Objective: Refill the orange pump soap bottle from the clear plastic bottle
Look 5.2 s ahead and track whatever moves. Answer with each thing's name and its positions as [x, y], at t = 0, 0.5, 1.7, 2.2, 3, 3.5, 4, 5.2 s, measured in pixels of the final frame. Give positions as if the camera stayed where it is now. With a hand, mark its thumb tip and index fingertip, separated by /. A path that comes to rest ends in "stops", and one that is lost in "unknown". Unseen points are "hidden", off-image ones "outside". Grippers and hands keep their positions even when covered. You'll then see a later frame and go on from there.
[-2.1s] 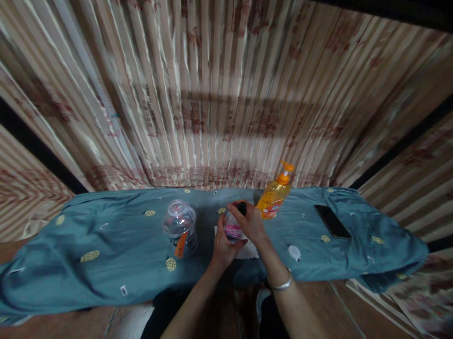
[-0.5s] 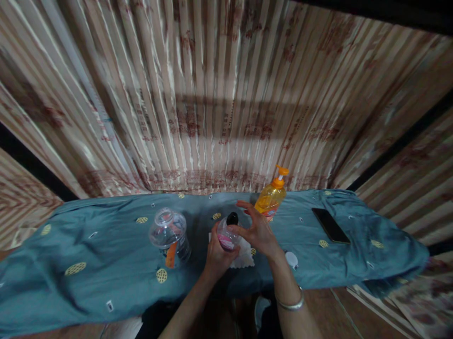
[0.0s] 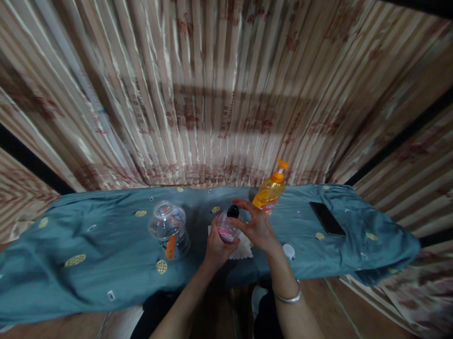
black bottle cap: [233, 212] [261, 222] [268, 235] stops
left hand: [236, 239]/[221, 216] [236, 238]/[221, 216] [228, 254]/[213, 225] [171, 250]/[148, 239] [186, 248]/[172, 240] [180, 254]/[160, 241] [176, 258]/[164, 235] unknown
right hand: [226, 216]/[229, 208] [259, 226]/[256, 218] [226, 238]/[231, 229] [223, 243]/[229, 231] stops

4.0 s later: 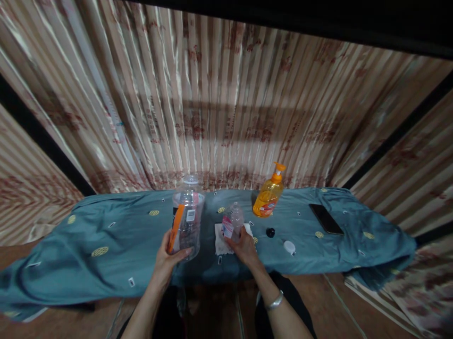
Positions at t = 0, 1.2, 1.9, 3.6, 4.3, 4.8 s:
large clear bottle with orange stripe: [188, 222] hidden [181, 220] [184, 226] [177, 225] [178, 225]

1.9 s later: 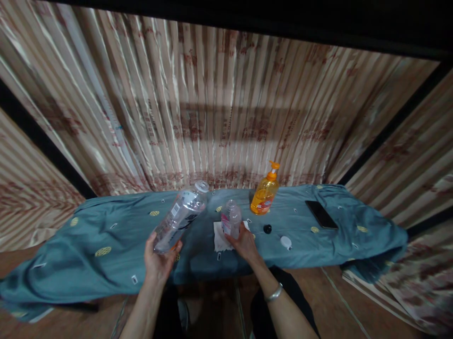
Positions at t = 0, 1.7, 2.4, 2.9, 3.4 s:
left hand: [158, 232]/[164, 227] [165, 225]/[164, 224] [158, 228]/[152, 224] [158, 229]/[149, 224] [158, 226]/[148, 223]

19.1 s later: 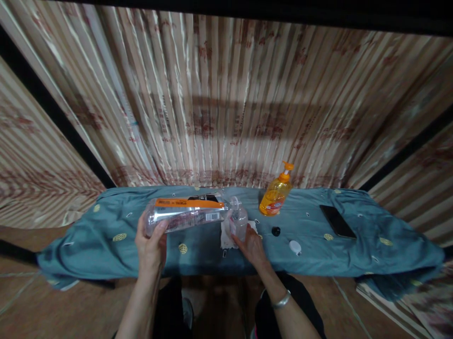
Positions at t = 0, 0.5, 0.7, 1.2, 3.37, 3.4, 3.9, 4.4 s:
left hand: [168, 217]/[155, 205] [170, 218]/[159, 207] [174, 220]/[160, 208] [173, 223]/[157, 207] [183, 228]/[154, 204] stops

